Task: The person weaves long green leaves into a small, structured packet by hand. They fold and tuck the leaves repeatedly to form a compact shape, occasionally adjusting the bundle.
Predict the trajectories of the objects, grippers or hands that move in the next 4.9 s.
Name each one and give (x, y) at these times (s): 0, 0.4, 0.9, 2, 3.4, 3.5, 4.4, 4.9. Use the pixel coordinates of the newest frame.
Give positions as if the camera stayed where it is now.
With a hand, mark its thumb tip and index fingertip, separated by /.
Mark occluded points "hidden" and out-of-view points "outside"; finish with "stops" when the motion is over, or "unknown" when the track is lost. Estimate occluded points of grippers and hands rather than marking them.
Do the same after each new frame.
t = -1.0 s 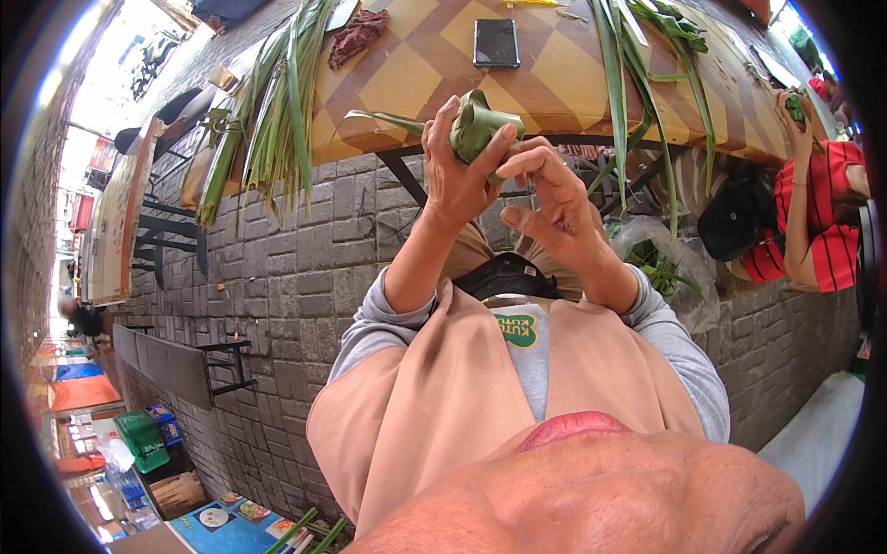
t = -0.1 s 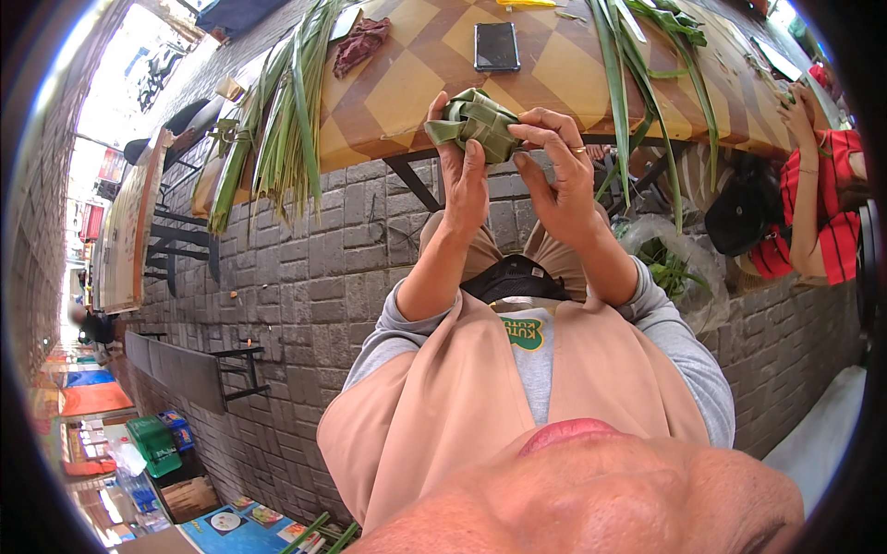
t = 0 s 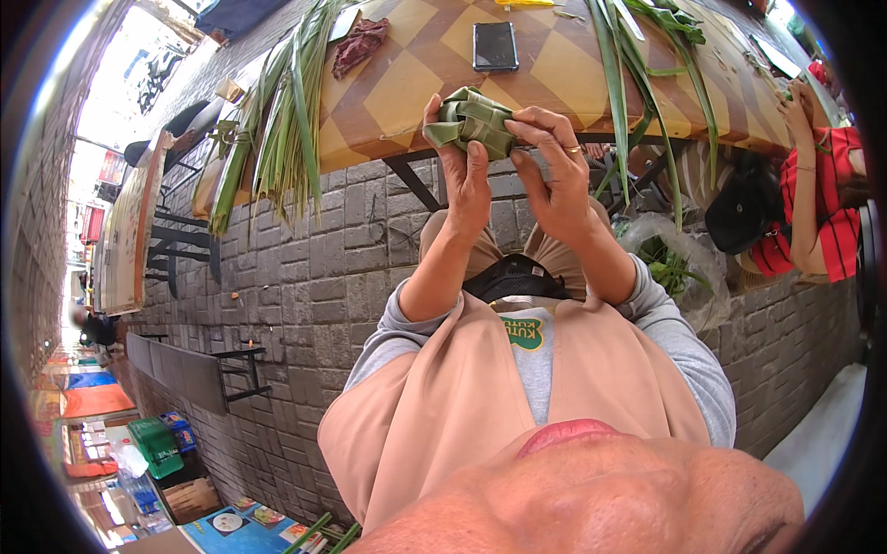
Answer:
woven green leaf packet: (475, 123) (487, 125) (507, 135) (504, 172) (498, 125) (497, 124) (442, 111) (481, 124)
left hand: (474, 139)/(432, 99) (497, 148)/(449, 99) (491, 145)/(488, 152) (504, 163)/(499, 159) (498, 156)/(533, 133) (498, 155)/(532, 133) (456, 123)/(399, 82) (504, 161)/(450, 91)
right hand: (519, 153)/(514, 124) (517, 144)/(525, 139) (525, 155)/(532, 133) (520, 195)/(529, 193) (531, 164)/(536, 175) (536, 165)/(539, 176) (506, 180)/(507, 178) (547, 172)/(552, 135)

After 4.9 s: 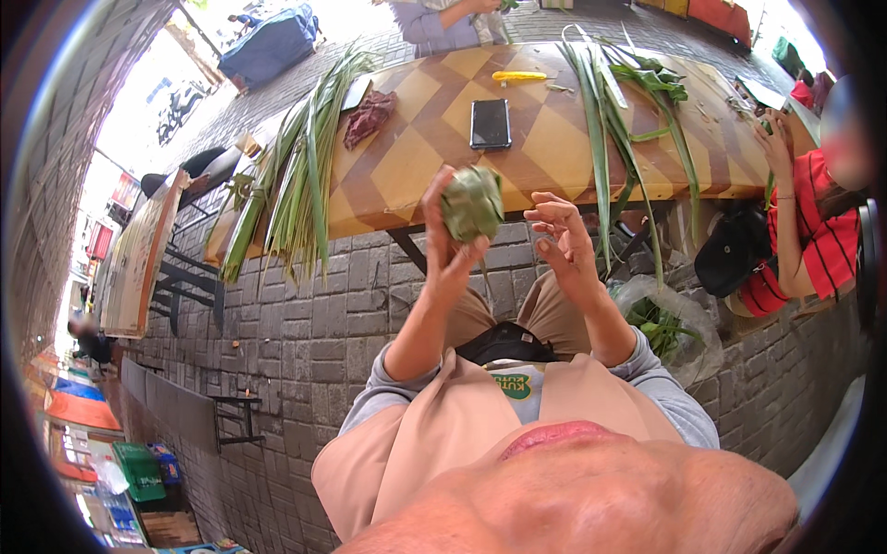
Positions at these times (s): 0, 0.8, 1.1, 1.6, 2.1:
woven green leaf packet: (471, 204) (515, 218) (505, 208) (469, 202) (463, 215)
left hand: (491, 237)/(446, 172) (471, 203)/(500, 198) (497, 223)/(481, 179) (426, 190)/(445, 174) (425, 199)/(438, 185)
right hand: (532, 244)/(536, 211) (532, 215)/(534, 182) (532, 205)/(523, 187) (492, 270)/(489, 244) (487, 299)/(477, 254)

